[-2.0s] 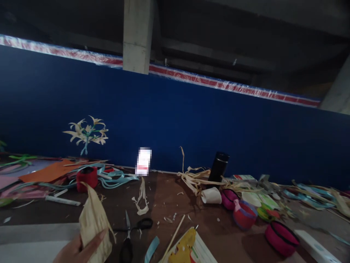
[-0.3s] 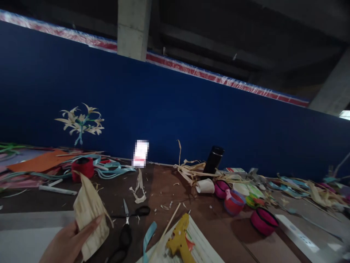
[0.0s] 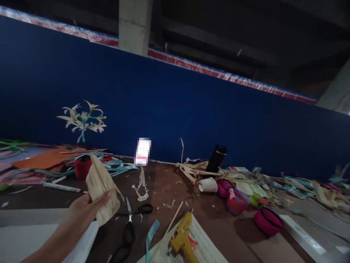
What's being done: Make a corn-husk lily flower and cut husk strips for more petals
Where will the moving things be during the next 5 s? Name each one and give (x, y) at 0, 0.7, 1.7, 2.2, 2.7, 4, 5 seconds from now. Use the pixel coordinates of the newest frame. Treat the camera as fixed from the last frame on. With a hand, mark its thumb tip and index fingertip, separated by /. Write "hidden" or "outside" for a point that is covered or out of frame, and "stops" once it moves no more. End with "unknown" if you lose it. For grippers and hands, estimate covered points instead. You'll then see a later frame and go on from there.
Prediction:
dried corn husk sheet: hidden (114, 177) (104, 174) (108, 176) (110, 175) stops
smartphone with lit screen: (143, 151) (143, 151) (143, 151) (143, 152) hidden (151, 141) (150, 144)
right hand: (171, 251)/(169, 236) (187, 232)/(182, 230) (153, 150)/(152, 151) (150, 149)/(148, 151) unknown

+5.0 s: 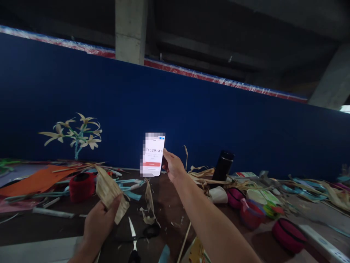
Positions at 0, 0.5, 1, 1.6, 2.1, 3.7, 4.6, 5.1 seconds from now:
dried corn husk sheet: (111, 193) (111, 193) (111, 194) (111, 194) (111, 194) (112, 193) (114, 199) (119, 194)
smartphone with lit screen: (154, 155) (155, 155) (155, 156) (155, 156) (156, 156) (161, 159) (159, 163) (160, 162)
left hand: (119, 196)/(116, 201) (120, 196)/(116, 201) (120, 197)/(116, 203) (120, 197)/(116, 203) (120, 196)/(116, 203) (121, 197)/(117, 202) (123, 199)/(119, 203) (125, 198)/(123, 201)
right hand: (163, 149)/(160, 152) (164, 150)/(161, 153) (164, 150)/(161, 153) (165, 150)/(162, 153) (165, 151)/(162, 153) (168, 155)/(165, 157) (166, 157)/(165, 159) (166, 158)/(165, 159)

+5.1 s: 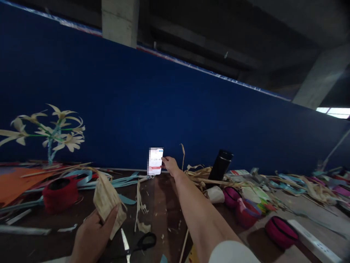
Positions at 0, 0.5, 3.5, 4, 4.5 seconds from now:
dried corn husk sheet: (109, 202) (109, 203) hidden (126, 197) (140, 191)
smartphone with lit screen: (155, 161) (156, 163) (161, 167) stops
yellow hot glue gun: (193, 256) (193, 256) outside (202, 260) (226, 237)
short light blue ribbon: (164, 259) (164, 259) (164, 259) (164, 259) outside
thin wooden stick: (184, 245) (184, 245) (184, 245) (184, 245) (192, 242)
right hand: (161, 157)/(160, 158) (163, 155)/(163, 156) outside outside outside/(248, 260)

